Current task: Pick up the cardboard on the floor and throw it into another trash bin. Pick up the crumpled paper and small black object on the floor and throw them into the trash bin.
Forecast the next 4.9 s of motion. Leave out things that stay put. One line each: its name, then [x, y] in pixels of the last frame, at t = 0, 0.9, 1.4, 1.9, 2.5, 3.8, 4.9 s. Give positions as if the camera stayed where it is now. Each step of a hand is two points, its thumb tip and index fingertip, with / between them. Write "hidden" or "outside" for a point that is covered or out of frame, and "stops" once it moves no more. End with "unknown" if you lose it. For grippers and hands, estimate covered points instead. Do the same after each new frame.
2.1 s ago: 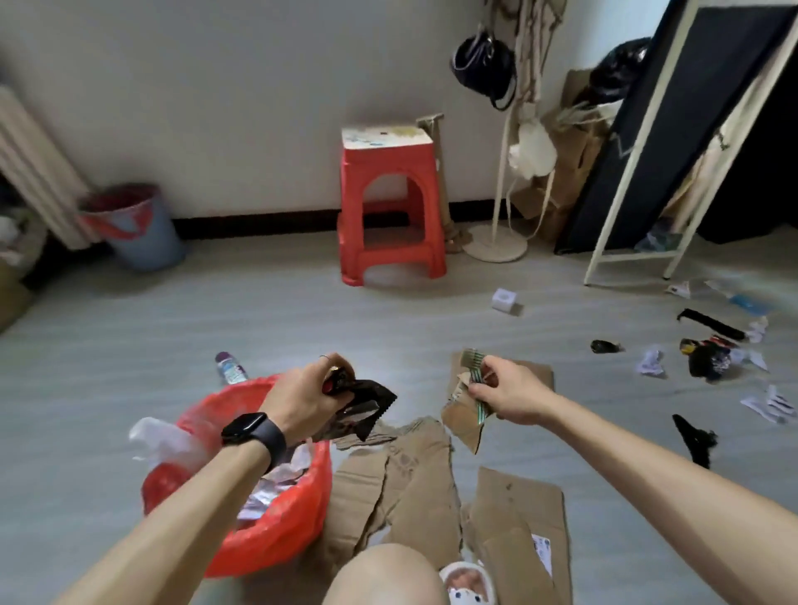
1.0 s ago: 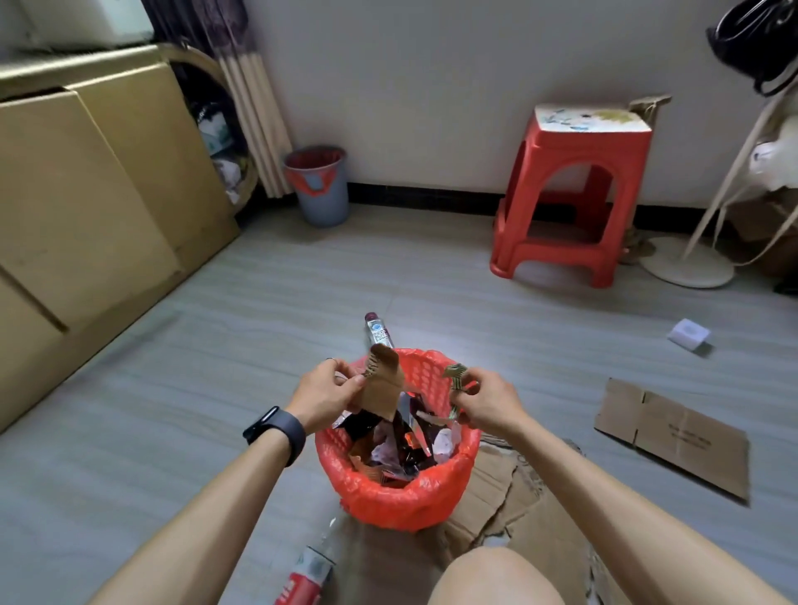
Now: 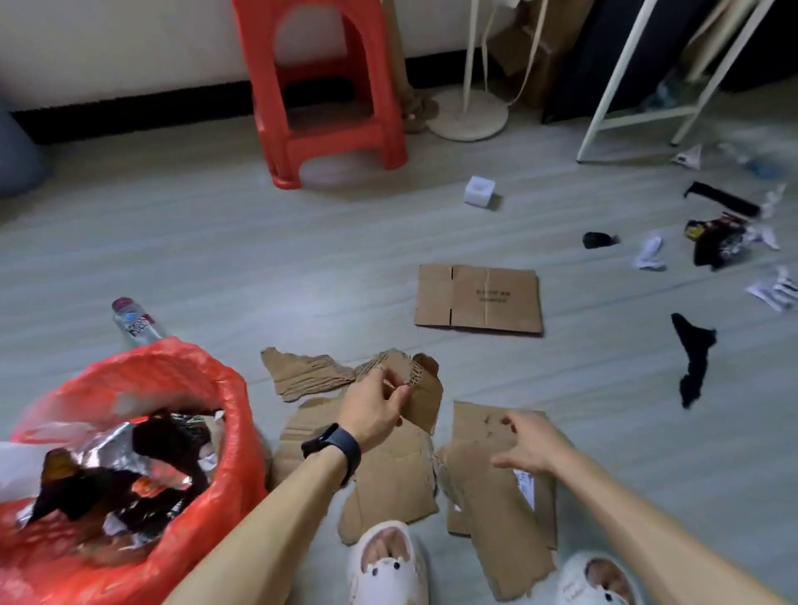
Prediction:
small torn cardboard piece: [420, 393] [270, 15] hidden hidden outside outside hidden
large torn cardboard piece: [496, 514] outside hidden hidden hidden outside hidden
left hand: [408, 383]/[401, 389] outside/[192, 13] unknown
right hand: [486, 463]/[505, 422] outside unknown

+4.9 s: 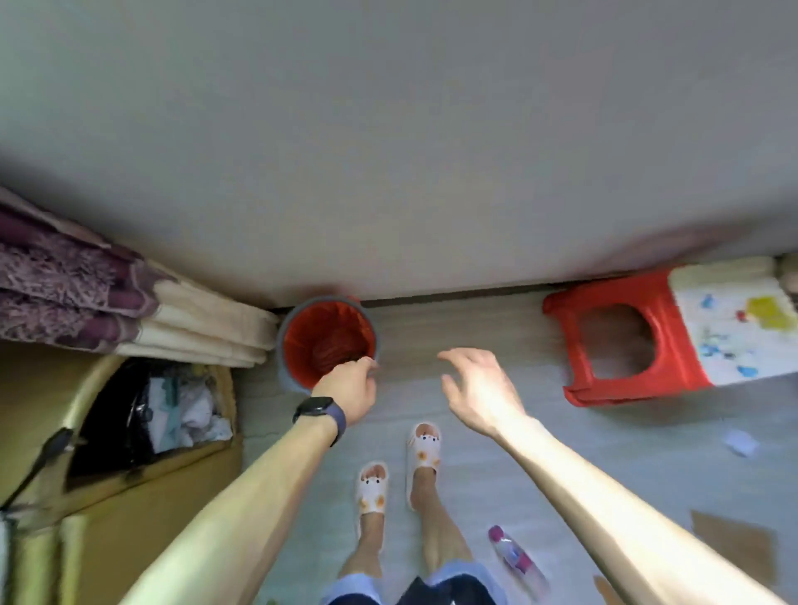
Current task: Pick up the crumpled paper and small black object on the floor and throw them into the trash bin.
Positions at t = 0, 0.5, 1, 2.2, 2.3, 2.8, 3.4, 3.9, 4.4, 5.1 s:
small black plastic scrap: outside outside outside outside outside outside [788, 492] [738, 450] outside outside
crumpled white paper: outside outside outside outside outside outside outside [773, 469] outside outside
small white plastic box: [741, 443] [741, 443] [741, 443] [741, 443] [741, 443] [741, 443] [741, 443] [739, 437] outside outside
left hand: [370, 379]/[376, 369] outside outside outside outside outside outside/[795, 484] [755, 454]/[749, 450] outside outside
right hand: [448, 378]/[439, 356] outside outside outside outside outside outside [794, 471]/[790, 469] outside outside

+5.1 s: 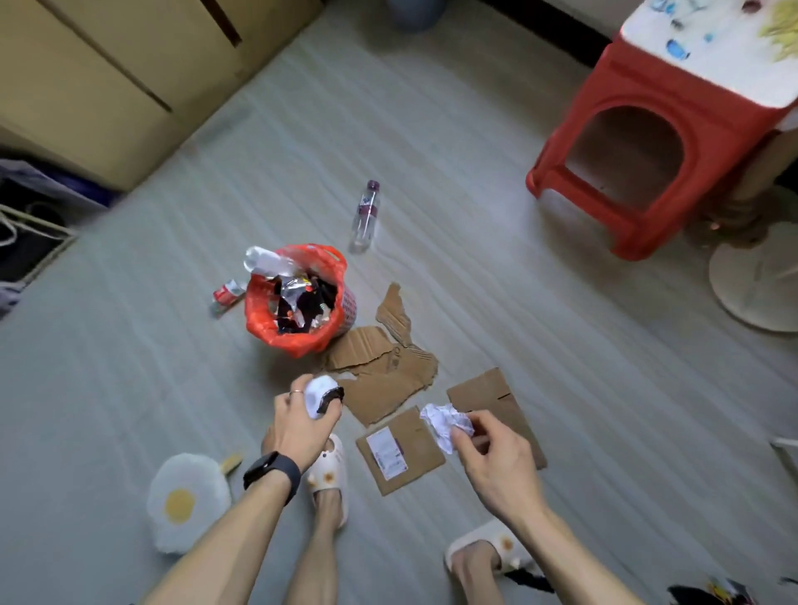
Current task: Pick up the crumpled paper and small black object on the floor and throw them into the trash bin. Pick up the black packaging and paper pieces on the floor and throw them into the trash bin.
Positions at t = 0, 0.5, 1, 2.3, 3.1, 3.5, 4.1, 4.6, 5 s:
small black plastic scrap: [332, 398] [264, 337] hidden hidden hidden hidden hidden hidden hidden
crumpled white paper: [445, 424] [324, 334] [299, 291] hidden hidden hidden hidden hidden hidden
small white plastic box: [319, 392] [253, 328] [264, 294] hidden hidden hidden hidden hidden hidden
long black plastic scrap: [530, 579] [530, 579] [530, 579] [530, 579] [530, 579] [553, 574] [549, 563] [546, 554] outside
left hand: [338, 400]/[315, 380] [263, 339]/[249, 317] [267, 322]/[264, 286] outside [552, 600]/outside [557, 581]/[564, 578] [556, 572]/[557, 588] [553, 573]/[552, 560] outside
right hand: [455, 433]/[459, 435] [326, 340]/[335, 329] [289, 300]/[315, 291] outside outside outside outside outside outside

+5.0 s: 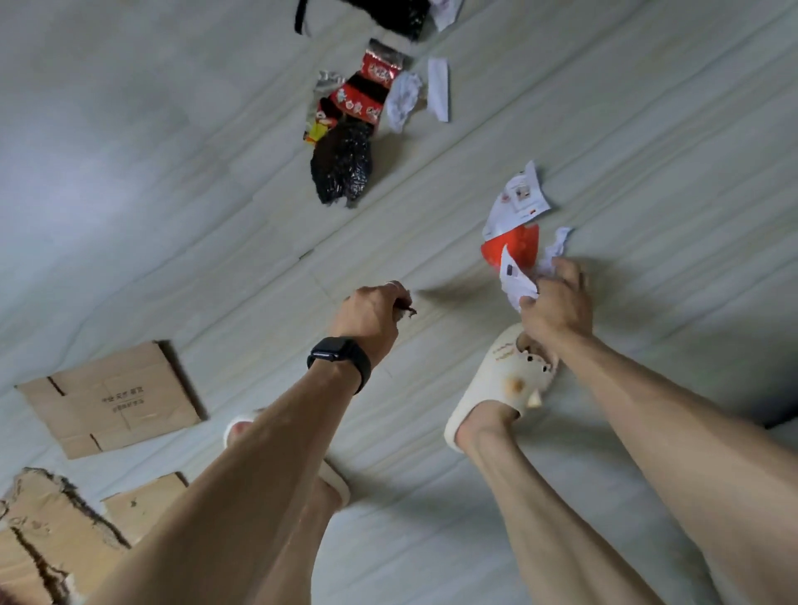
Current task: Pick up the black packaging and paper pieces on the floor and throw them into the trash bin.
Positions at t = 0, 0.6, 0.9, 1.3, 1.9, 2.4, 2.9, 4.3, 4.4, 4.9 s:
long black plastic scrap: [404, 307] [485, 298] [404, 326] [481, 269] [333, 382] hidden hidden outside outside outside
bunch of white paper pieces: [516, 279] [544, 286] [523, 278] [513, 241] [490, 333] hidden hidden outside outside outside
red plastic scrap: [511, 243] [511, 243] [511, 243] [517, 244] [477, 331] hidden hidden hidden hidden outside
triangular printed paper piece: [517, 202] [497, 245] [480, 252] [477, 237] [323, 377] hidden hidden hidden hidden outside
left hand: [400, 303]/[407, 299] [473, 282]/[483, 275] [389, 313]/[396, 302] [471, 249]/[472, 246] [303, 382]/[300, 376] unknown
right hand: [526, 299]/[530, 288] [568, 304]/[567, 302] [531, 297]/[534, 289] [517, 256]/[524, 249] [505, 374]/[512, 354] unknown

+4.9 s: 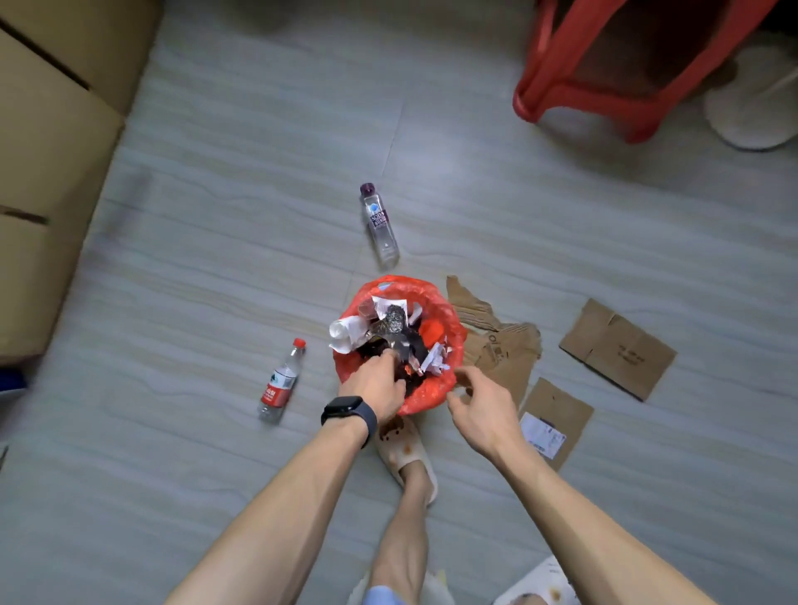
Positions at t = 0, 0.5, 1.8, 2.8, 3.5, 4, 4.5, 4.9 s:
left hand: [400, 377]/[395, 364] outside outside outside outside unknown
right hand: [450, 396]/[450, 374] outside outside outside outside unknown

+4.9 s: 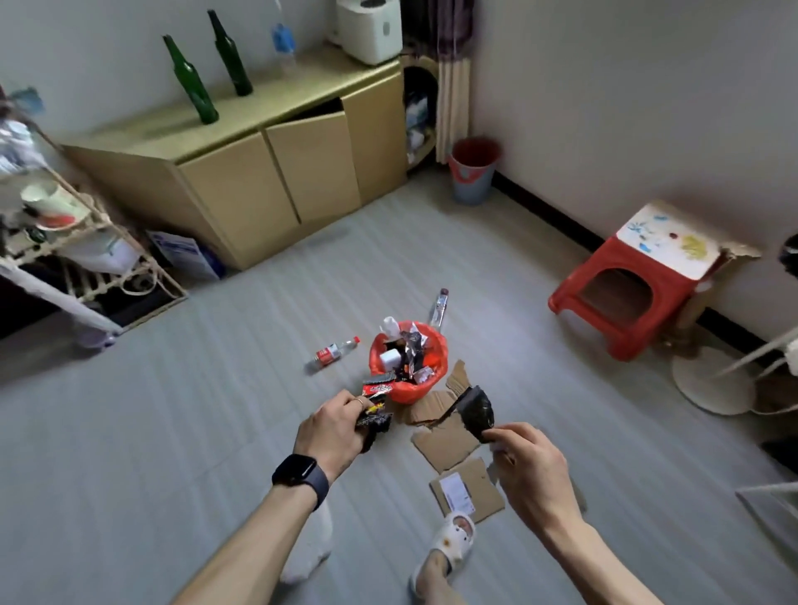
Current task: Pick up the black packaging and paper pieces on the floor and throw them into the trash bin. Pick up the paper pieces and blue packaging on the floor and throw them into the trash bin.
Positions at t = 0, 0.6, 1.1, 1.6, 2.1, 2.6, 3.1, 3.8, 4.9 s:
red snack wrapper with black plastic: [375, 405] [386, 344] [403, 343] [410, 357] [405, 346] hidden hidden hidden hidden
black plastic strip with thin tail: [474, 412] [430, 335] [416, 344] [405, 374] [418, 353] hidden hidden hidden hidden
left hand: [368, 420]/[373, 402] [374, 345]/[389, 330] [391, 357]/[411, 339] [402, 374]/[419, 354] [396, 368]/[414, 348] [452, 321]/[468, 312] [793, 532]/outside outside outside
right hand: [498, 463]/[482, 442] [438, 354]/[431, 348] [417, 354]/[422, 347] [399, 381]/[417, 373] [409, 362]/[414, 356] [470, 333]/[478, 328] outside outside outside

